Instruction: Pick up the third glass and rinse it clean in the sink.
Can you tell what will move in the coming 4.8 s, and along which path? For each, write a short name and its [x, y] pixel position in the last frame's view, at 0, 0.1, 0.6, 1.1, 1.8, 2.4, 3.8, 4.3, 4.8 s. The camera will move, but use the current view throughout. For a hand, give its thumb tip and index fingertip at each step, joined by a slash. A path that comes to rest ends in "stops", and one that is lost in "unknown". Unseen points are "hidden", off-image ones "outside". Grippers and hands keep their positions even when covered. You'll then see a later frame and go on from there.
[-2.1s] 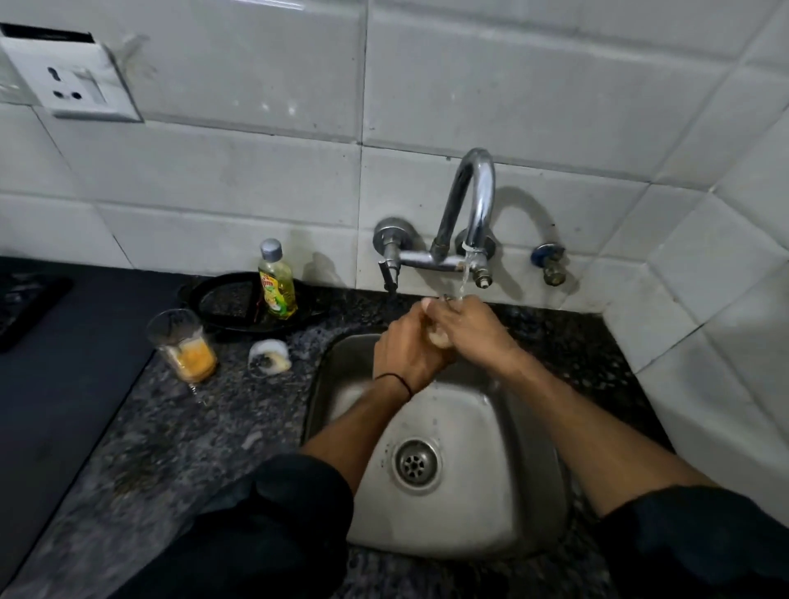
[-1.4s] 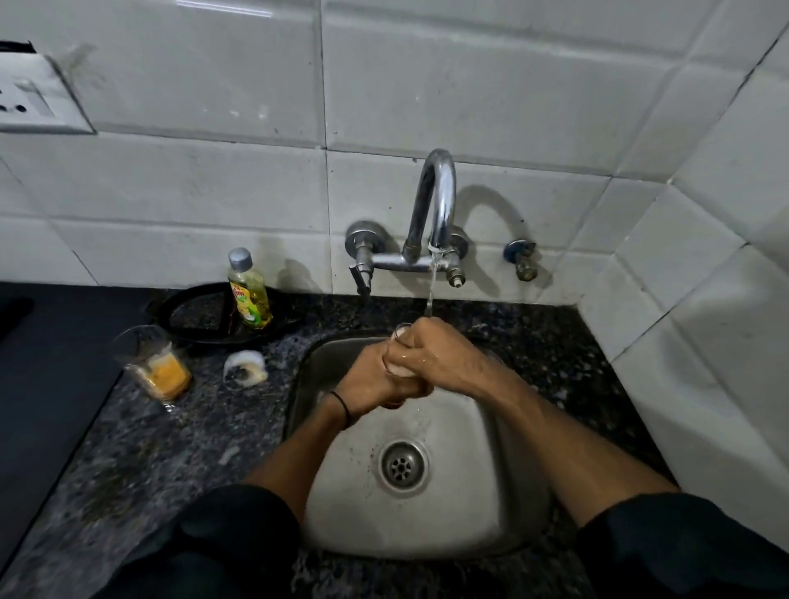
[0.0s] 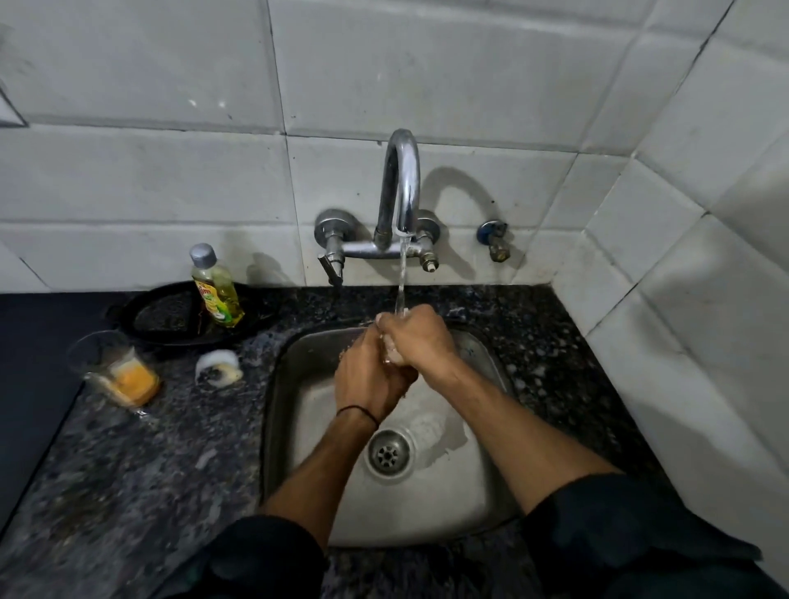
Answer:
clear ribbed drinking glass: [392, 347] [387, 349] [384, 351] [389, 345] [397, 364] [416, 369] [396, 375] [381, 347] [384, 357]
left hand: [410, 363]/[392, 332] [412, 375]/[406, 353] [400, 385]/[398, 364] [402, 378]/[392, 357] [403, 398]/[412, 354] [416, 402]/[420, 356] [384, 352]/[403, 370] [363, 339]/[394, 344] [374, 343]/[402, 361]
right hand: [377, 315]/[382, 339] [374, 328]/[396, 355] [364, 332]/[388, 366] [392, 308]/[388, 333] [399, 347]/[396, 348] [412, 349]/[413, 351] [411, 363]/[403, 371] [411, 330]/[410, 327] [375, 380]/[380, 385]

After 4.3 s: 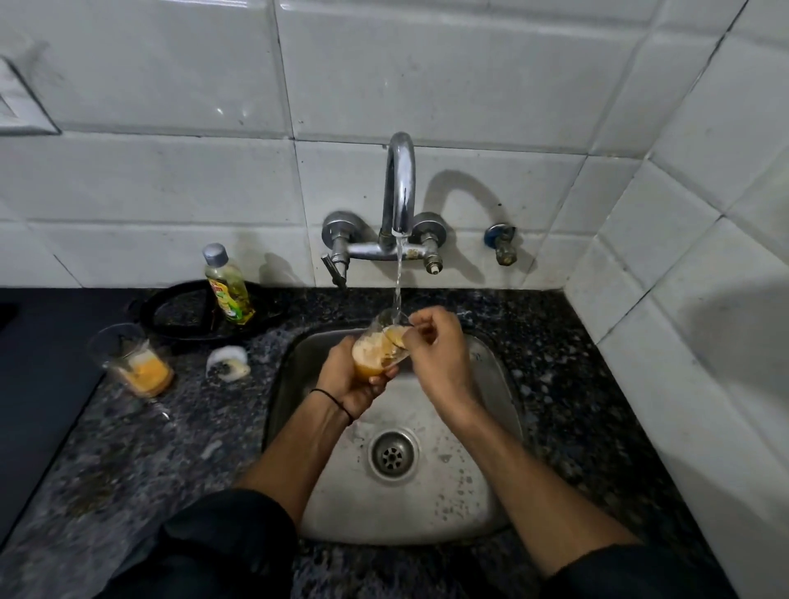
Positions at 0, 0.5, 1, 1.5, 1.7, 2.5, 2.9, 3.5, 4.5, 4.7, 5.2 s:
clear ribbed drinking glass: [380, 346] [382, 356] [392, 362] [382, 364] [387, 362] [384, 351] [385, 353] [384, 370] [389, 331] [394, 336] [381, 330]
left hand: [363, 338]/[395, 344] [373, 342]/[400, 361] [396, 339]/[392, 337] [401, 394]/[398, 366] [410, 387]/[400, 352] [390, 378]/[380, 350] [383, 376]/[376, 355] [384, 386]/[381, 360] [409, 349]/[389, 340] [414, 378]/[409, 344] [398, 372]/[396, 348]
right hand: [409, 329]/[408, 327] [370, 378]/[375, 383] [405, 344]/[397, 354] [369, 336]/[379, 362] [371, 331]/[380, 358] [375, 371]/[359, 363] [377, 381]/[361, 371] [387, 404]/[350, 380] [395, 359]/[381, 356] [413, 338]/[386, 349] [382, 352]/[370, 351]

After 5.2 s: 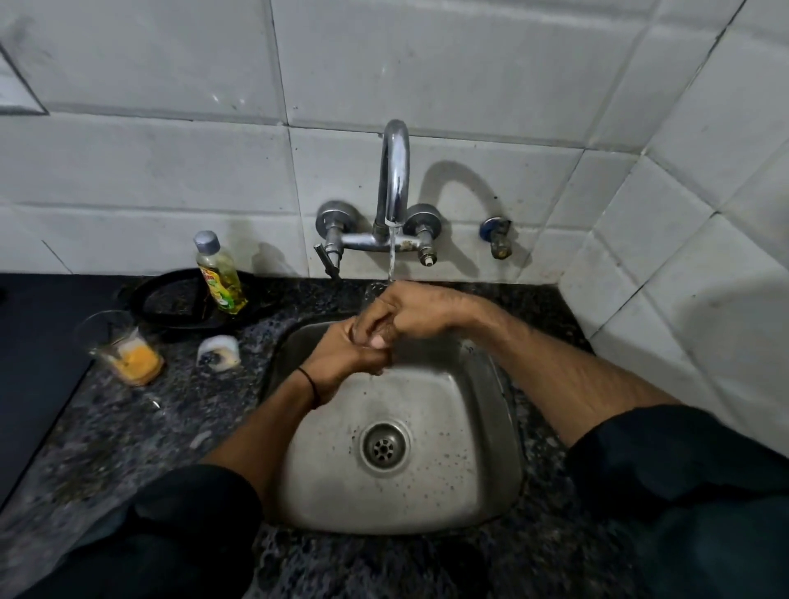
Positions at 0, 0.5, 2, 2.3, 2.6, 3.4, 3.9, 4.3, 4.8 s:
clear ribbed drinking glass: [374, 321] [380, 336] [374, 328] [368, 335] [388, 336] [368, 344] [394, 319] [386, 337] [400, 338]
left hand: [390, 364]/[388, 340] [398, 358]/[386, 336] [389, 357]/[376, 318] [386, 358]/[373, 319] [414, 349]/[407, 325] [361, 307]/[382, 329] [404, 307]/[387, 276] [405, 303]/[410, 275] [402, 274]/[428, 297]
right hand: [374, 343]/[362, 342] [351, 319]/[365, 338] [396, 314]/[396, 320] [404, 312]/[397, 328] [387, 338]/[386, 348] [364, 316]/[358, 361] [410, 299]/[385, 311] [368, 350]/[376, 306] [385, 341]/[374, 328]

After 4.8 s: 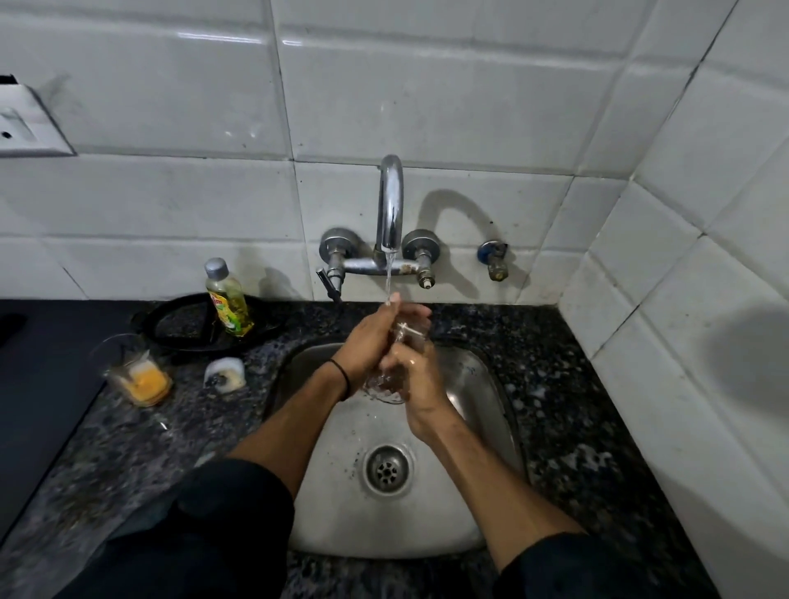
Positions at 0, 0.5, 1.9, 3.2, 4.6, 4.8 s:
clear ribbed drinking glass: [397, 358] [404, 332] [392, 383] [383, 353] [378, 383] [379, 383]
left hand: [399, 296]/[425, 318] [385, 316]/[413, 324] [392, 365]/[397, 375] [342, 282]/[335, 300] [392, 408]/[384, 356] [385, 392]/[383, 357]
right hand: [382, 361]/[372, 348] [384, 302]/[397, 301] [377, 400]/[378, 362] [371, 388]/[376, 342] [382, 364]/[384, 405] [403, 379]/[385, 416]

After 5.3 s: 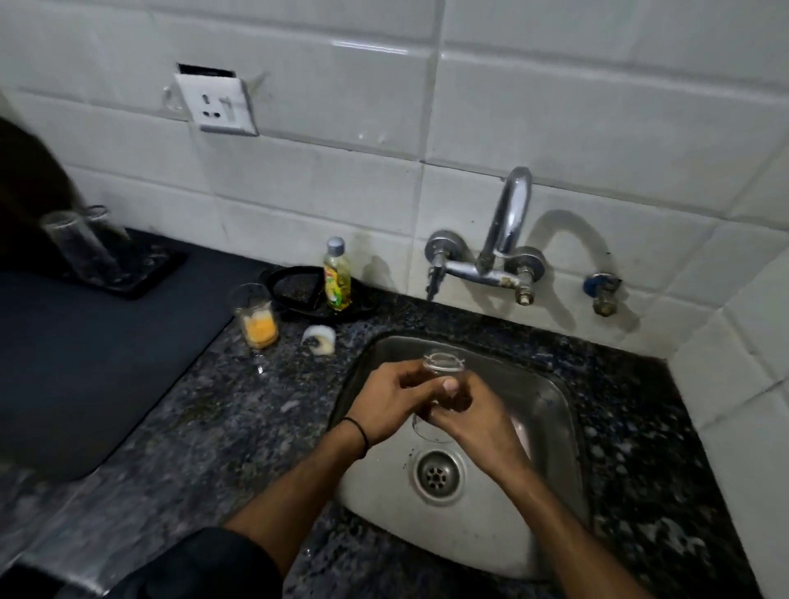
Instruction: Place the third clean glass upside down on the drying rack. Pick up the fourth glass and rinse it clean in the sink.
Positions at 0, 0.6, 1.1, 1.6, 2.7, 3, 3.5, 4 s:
clear ribbed drinking glass: [440, 393] [196, 304] [98, 225] [115, 225] [132, 239] stops
clear drinking glass with orange residue: [255, 317] [255, 317] [255, 317] [255, 317] [255, 317] [255, 317] [255, 317] [278, 320]
left hand: [449, 380]/[453, 367] [127, 333]/[144, 330] [23, 287]/[38, 286] [69, 288]/[58, 279] [91, 304]/[90, 297] [155, 327]/[164, 322] [217, 348]/[220, 324] [203, 336]/[213, 329]
right hand: [419, 405]/[435, 378] [184, 289]/[178, 317] [71, 216]/[84, 227] [92, 232]/[112, 215] [127, 242]/[147, 227] [187, 253]/[188, 247] [220, 319]/[275, 281] [247, 320]/[277, 294]

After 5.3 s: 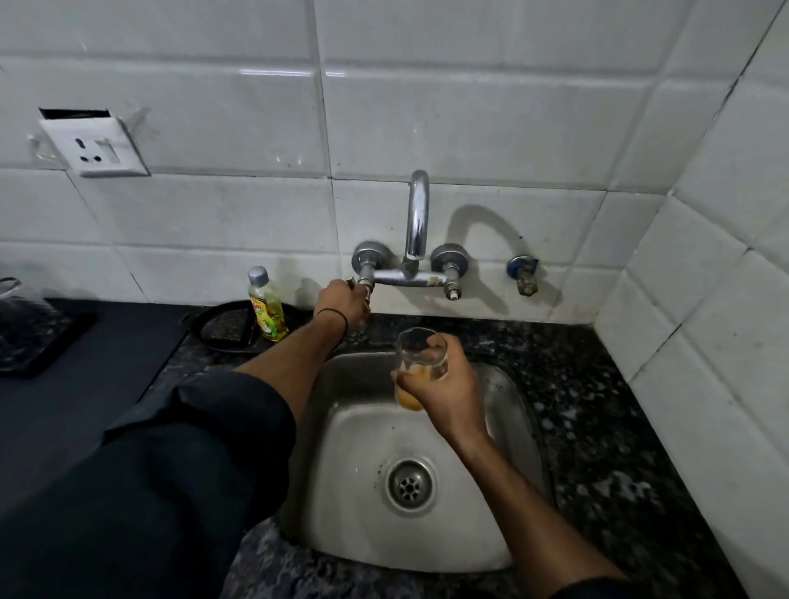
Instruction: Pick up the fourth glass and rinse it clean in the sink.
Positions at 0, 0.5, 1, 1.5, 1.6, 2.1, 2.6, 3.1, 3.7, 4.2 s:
clear drinking glass with orange residue: [418, 368] [413, 365] [406, 361] [405, 359] [396, 363] [403, 370] [396, 367] [391, 389] [406, 362] [416, 349]
left hand: [359, 286]/[366, 308] [353, 287]/[365, 309] [398, 354]/[420, 373] [390, 373]/[393, 354] [398, 406]/[400, 361] [424, 395]/[413, 367] [414, 401]/[411, 382] [416, 397]/[413, 379] [421, 390]/[402, 362] [435, 375]/[412, 346]
right hand: [393, 375]/[421, 344] [389, 371]/[419, 341] [382, 374]/[409, 330] [386, 360]/[390, 367] [383, 368]/[392, 375] [391, 343]/[393, 360] [378, 377]/[394, 385] [372, 345]/[388, 367] [381, 334]/[390, 352] [394, 326]/[398, 342]

